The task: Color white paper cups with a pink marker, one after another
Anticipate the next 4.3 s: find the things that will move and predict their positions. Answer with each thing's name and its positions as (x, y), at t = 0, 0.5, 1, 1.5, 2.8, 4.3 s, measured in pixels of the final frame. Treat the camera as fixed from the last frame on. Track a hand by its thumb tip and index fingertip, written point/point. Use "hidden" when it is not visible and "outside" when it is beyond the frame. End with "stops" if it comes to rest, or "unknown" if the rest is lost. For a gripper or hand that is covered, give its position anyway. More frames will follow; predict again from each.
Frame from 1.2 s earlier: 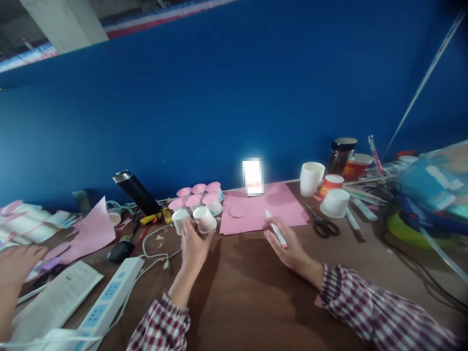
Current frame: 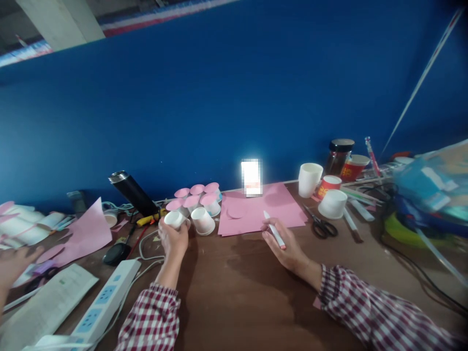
white paper cup with pink coloring: (175, 221) (242, 224) (247, 229) (250, 231) (180, 221) (181, 223)
white paper cup: (333, 203) (333, 203) (333, 203) (333, 203) (333, 203) (298, 201)
stack of white paper cups: (332, 207) (332, 207) (332, 207) (332, 207) (332, 207) (310, 197)
pink marker with white barrel: (275, 231) (276, 230) (273, 232) (276, 230) (273, 231) (337, 194)
left hand: (185, 222)/(165, 215) (241, 222)/(233, 219) (244, 227)/(245, 230) (247, 234)/(248, 223) (189, 226)/(177, 221) (262, 248)/(263, 240)
right hand: (265, 232)/(263, 225) (267, 230)/(265, 222) (265, 232)/(264, 226) (269, 231)/(266, 224) (266, 232)/(263, 225) (307, 199)/(318, 186)

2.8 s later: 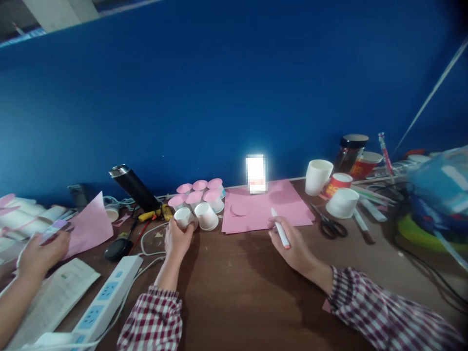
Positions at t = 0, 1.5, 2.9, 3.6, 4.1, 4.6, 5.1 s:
white paper cup: (343, 203) (310, 200) (249, 244) (254, 243) (252, 232) stops
stack of white paper cups: (341, 207) (323, 195) (336, 203) stops
pink marker with white barrel: (281, 230) (354, 192) (341, 200) (288, 236) (285, 246) (280, 249) (281, 247)
left hand: (192, 222)/(180, 217) (270, 247)/(269, 239) (249, 236)/(249, 234) (257, 242)/(251, 232) (261, 242)/(256, 232) (247, 232)/(257, 230) (243, 231)/(254, 230)
right hand: (273, 230)/(270, 223) (320, 197)/(331, 184) (331, 198)/(344, 184) (274, 236)/(274, 229) (268, 244)/(271, 239) (266, 249)/(266, 241) (268, 247)/(268, 244)

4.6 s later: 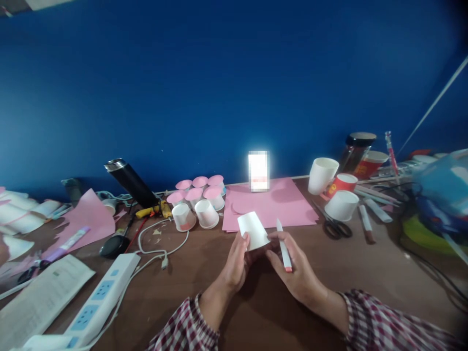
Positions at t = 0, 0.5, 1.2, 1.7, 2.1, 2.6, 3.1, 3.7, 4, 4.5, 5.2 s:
right hand: (269, 249)/(269, 241) (271, 247)/(271, 243) (269, 250)/(269, 249) (268, 253)/(270, 252) stops

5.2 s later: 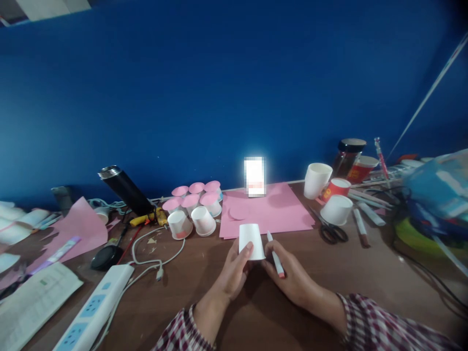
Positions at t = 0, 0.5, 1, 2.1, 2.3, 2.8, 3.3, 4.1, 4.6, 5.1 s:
white paper cup: (251, 241) (251, 242) (248, 234) (249, 213) (252, 215) (254, 215) (253, 214) (244, 213) (240, 214) (250, 213)
pink marker with white barrel: (276, 255) (276, 255) (275, 249) (283, 223) (285, 223) (289, 221) (277, 222) (284, 221) (282, 221) (284, 226)
left hand: (252, 242)/(255, 237) (252, 242)/(255, 238) (250, 235)/(251, 232) (242, 209)/(251, 209) (245, 211)/(252, 211) (243, 210)/(257, 211) (265, 222)/(248, 209) (238, 216)/(250, 212) (232, 215)/(247, 211) (245, 212)/(250, 210)
right hand: (265, 262)/(267, 261) (264, 262)/(267, 260) (265, 249)/(265, 248) (276, 219)/(269, 212) unknown

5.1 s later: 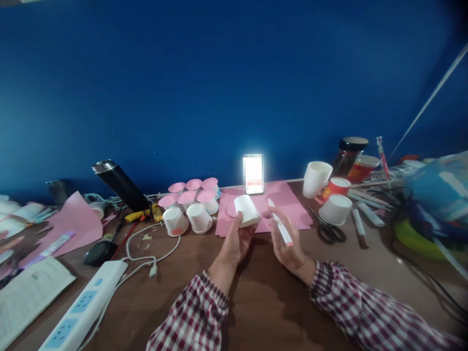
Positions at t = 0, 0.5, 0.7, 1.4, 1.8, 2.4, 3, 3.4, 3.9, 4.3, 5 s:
left hand: (241, 210)/(247, 208) (240, 210)/(248, 207) (240, 209)/(248, 207) (239, 210)/(249, 208) (236, 209)/(249, 209) (236, 209)/(249, 210) (236, 210)/(249, 209) (236, 209)/(250, 210) (238, 208)/(251, 209) (240, 209)/(254, 211) (244, 210)/(258, 212)
right hand: (275, 221)/(267, 211) (266, 222)/(260, 212) (267, 220)/(260, 212) (265, 221)/(259, 213) (265, 221)/(259, 213) (265, 222)/(260, 212) (266, 221)/(260, 212) (276, 216)/(265, 211) (275, 214)/(266, 215) (273, 214)/(266, 218) (270, 216)/(261, 222)

